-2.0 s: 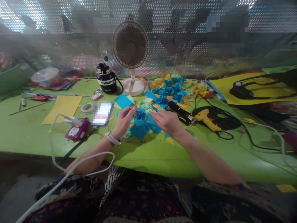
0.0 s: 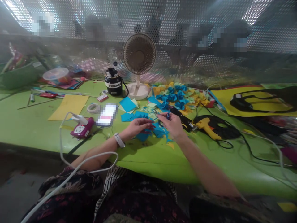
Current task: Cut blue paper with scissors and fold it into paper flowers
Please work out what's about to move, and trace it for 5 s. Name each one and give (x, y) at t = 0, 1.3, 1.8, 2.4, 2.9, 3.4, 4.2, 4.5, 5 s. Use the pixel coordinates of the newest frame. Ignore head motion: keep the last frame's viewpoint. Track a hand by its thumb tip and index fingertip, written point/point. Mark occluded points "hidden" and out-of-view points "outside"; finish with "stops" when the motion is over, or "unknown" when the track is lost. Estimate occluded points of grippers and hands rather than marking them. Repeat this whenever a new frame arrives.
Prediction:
thin blue paper strip: (162, 115) (153, 116) (153, 117) (153, 117) (152, 117) (151, 121) stops
left hand: (158, 123)/(157, 121) (156, 119)/(155, 119) (156, 121)/(155, 120) (156, 120)/(154, 120) (155, 119)/(154, 118) (153, 116)/(151, 118) stops
right hand: (161, 114)/(163, 116) (159, 118)/(159, 126) (158, 118)/(159, 128) (158, 119)/(157, 127) (157, 122)/(156, 128) (154, 122)/(155, 119) stops

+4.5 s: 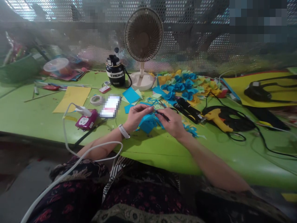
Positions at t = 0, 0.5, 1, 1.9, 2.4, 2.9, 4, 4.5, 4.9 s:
right hand: (161, 114)/(159, 111) (161, 113)/(159, 111) (162, 113)/(159, 111) (162, 113)/(160, 111) (162, 112)/(159, 112) (160, 114)/(159, 113) (161, 115)/(159, 114) (159, 117)/(160, 119) (158, 117)/(163, 118)

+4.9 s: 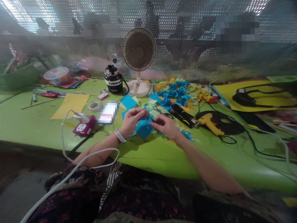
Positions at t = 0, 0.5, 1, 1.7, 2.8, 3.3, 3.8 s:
left hand: (152, 110)/(149, 111) (151, 110)/(149, 111) (151, 110)/(149, 112) (150, 109)/(147, 110) (156, 120)/(155, 119) (155, 117)/(156, 115) (160, 121)/(160, 121)
right hand: (154, 123)/(159, 123) (153, 123)/(161, 124) (155, 121)/(158, 124) (154, 123)/(161, 124) (156, 121)/(159, 122) (157, 117)/(160, 119) (162, 112)/(166, 116)

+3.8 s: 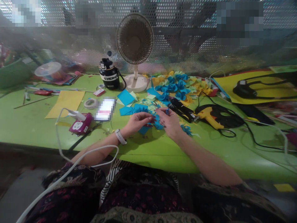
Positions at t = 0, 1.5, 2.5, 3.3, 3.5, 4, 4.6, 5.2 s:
thin blue paper strip: (159, 110) (151, 108) (152, 111) (150, 112) stops
left hand: (158, 117)/(158, 117) (155, 113)/(153, 113) (155, 113)/(153, 113) (153, 109)/(149, 110) stops
right hand: (160, 108)/(165, 111) (157, 112)/(159, 122) (157, 112)/(161, 121) (155, 115)/(155, 111) (156, 114)/(153, 111) (155, 115)/(152, 114) (157, 113)/(152, 113) (158, 113)/(154, 111)

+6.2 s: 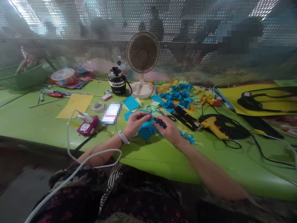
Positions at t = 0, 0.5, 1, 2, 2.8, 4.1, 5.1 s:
left hand: (156, 114)/(154, 114) (157, 115)/(155, 115) (157, 115)/(153, 115) (156, 114)/(154, 115) (154, 111)/(152, 113) (159, 123)/(160, 115) (153, 111)/(151, 109)
right hand: (159, 121)/(158, 118) (162, 119)/(159, 119) (162, 118)/(160, 121) (160, 120)/(159, 120) (158, 122)/(158, 125) (164, 122)/(159, 118) (168, 118)/(169, 118)

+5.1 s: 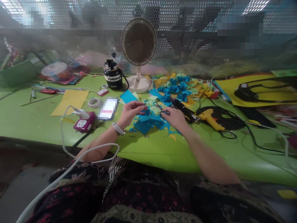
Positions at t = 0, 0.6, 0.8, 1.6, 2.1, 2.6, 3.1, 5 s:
yellow hot glue gun: (209, 117) (209, 117) (209, 117) (209, 117) (209, 117) (209, 117) (208, 117) (170, 115)
blue paper flower: (144, 115) (144, 115) (144, 115) (156, 109) (157, 113) (155, 115) (147, 109) (145, 108)
left hand: (151, 105)/(149, 104) (147, 102)/(146, 101) (146, 100)/(145, 100) (149, 111)/(149, 110) (155, 114)/(156, 102) (157, 114)/(153, 111) (154, 108)/(148, 106) (155, 108)/(149, 108)
right hand: (167, 112)/(167, 112) (164, 112)/(164, 113) (159, 110)/(158, 108) (165, 110)/(168, 109) (166, 115)/(167, 115) (165, 113)/(167, 116) (213, 113)/(215, 112) (164, 117)/(164, 114)

